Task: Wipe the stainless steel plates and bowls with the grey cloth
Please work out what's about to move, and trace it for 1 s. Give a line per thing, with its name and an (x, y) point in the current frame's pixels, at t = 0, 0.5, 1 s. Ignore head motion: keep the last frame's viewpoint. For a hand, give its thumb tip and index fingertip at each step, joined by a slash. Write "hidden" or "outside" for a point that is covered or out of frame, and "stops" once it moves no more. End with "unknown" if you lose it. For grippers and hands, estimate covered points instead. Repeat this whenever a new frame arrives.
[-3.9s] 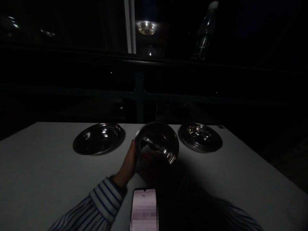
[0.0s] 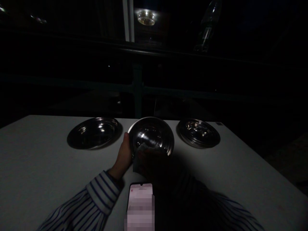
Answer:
grey cloth: (143, 155) (154, 152) (164, 149)

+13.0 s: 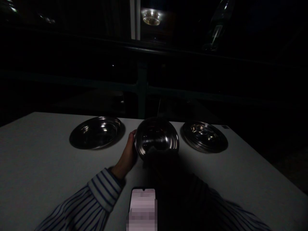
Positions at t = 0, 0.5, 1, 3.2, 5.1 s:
grey cloth: (156, 155) (162, 153) (168, 151) (164, 153) (172, 152)
right hand: (146, 175)/(142, 164) (152, 174)/(149, 163) (157, 168)/(153, 163) (154, 171)/(151, 163) (155, 176)/(151, 165)

